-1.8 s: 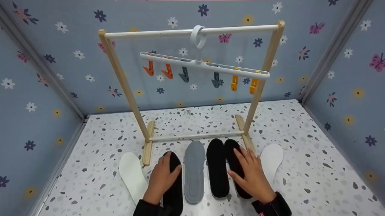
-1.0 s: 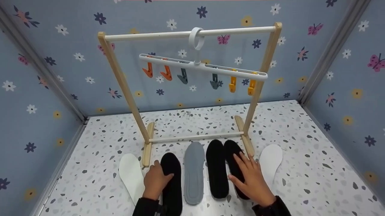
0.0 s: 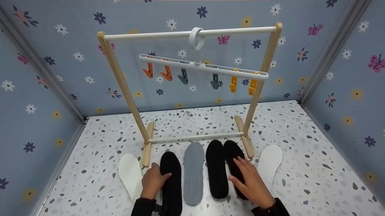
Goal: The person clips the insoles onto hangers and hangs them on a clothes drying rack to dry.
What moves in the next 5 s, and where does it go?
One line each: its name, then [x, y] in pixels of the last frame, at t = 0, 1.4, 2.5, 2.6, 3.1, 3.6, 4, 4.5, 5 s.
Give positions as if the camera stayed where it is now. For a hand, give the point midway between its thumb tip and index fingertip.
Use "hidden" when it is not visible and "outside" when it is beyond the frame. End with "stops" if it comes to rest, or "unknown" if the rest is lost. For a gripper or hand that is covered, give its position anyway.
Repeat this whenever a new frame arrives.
black insole: [171, 184] [184, 162] [212, 150] [215, 149] [227, 143] [235, 137] [238, 135] [239, 134] [242, 133]
left hand: [161, 170] [175, 146] [203, 137] [205, 136] [216, 132] [225, 126] [227, 124] [228, 123] [229, 121]
right hand: [227, 164] [253, 117] [245, 83] [246, 82] [249, 79] [247, 80] [248, 79] [248, 78] [250, 76]

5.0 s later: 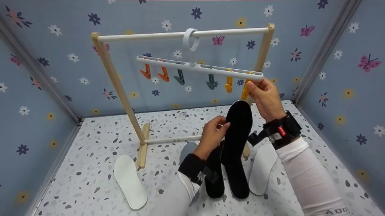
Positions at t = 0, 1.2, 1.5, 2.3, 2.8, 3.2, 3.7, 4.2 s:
black insole: [236, 132] [235, 122] [236, 121] [230, 113] stops
left hand: [224, 121] [225, 115] [224, 116] [207, 136] [195, 148] [186, 154] [180, 156] [175, 157]
right hand: [244, 76] [243, 78] [242, 79] [241, 78] [241, 78] [243, 79] [244, 86] [237, 91]

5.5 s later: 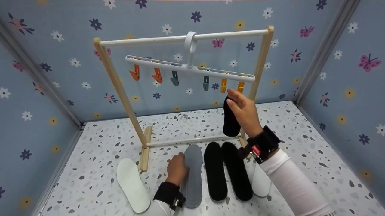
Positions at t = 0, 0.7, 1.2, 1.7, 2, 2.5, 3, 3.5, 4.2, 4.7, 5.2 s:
gray insole: [194, 176] [194, 176] [194, 176] [194, 176] [194, 176] [194, 176] [194, 176] [194, 176] [192, 176] [195, 176] [196, 165]
left hand: [181, 159] [181, 162] [181, 161] [181, 162] [181, 162] [181, 161] [181, 161] [181, 162] [181, 162] [183, 159] [184, 148]
right hand: [224, 92] [223, 88] [223, 85] [221, 81] [219, 80] [219, 76] [220, 75] [220, 75] [220, 77] [217, 79] [216, 79]

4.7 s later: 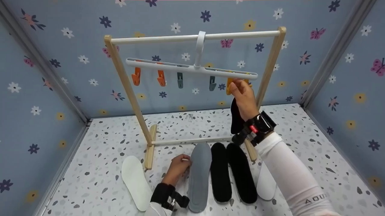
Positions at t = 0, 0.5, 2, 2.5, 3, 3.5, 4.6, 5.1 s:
gray insole: [200, 176] [202, 165] [220, 132] [222, 132] [225, 130] [226, 127] [225, 121] [223, 114]
left hand: [187, 158] [190, 148] [205, 120] [207, 120] [210, 119] [211, 117] [209, 117] [194, 141]

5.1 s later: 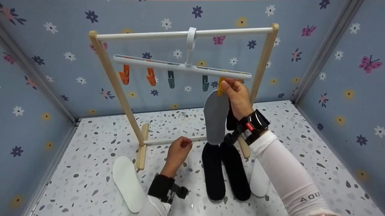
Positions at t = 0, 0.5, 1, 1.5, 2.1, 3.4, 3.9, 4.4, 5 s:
left hand: [187, 139] [149, 163] [123, 176] [117, 177] [113, 177] [114, 175] [110, 177] [108, 172] [117, 162]
right hand: [218, 78] [218, 83] [222, 89] [225, 94] [229, 102] [213, 104] [210, 99] [210, 93] [207, 86]

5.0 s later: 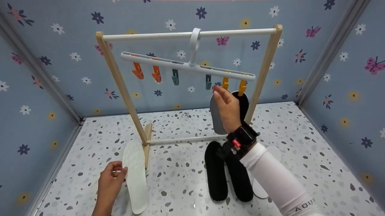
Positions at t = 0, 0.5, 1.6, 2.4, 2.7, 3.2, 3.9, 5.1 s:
white insole: [136, 177] [147, 172] [158, 174] [166, 171] [175, 168] [183, 160] [193, 148] [201, 137]
left hand: [121, 161] [133, 159] [145, 163] [153, 159] [161, 154] [171, 148] [180, 136] [188, 125]
right hand: [210, 87] [209, 82] [204, 76] stops

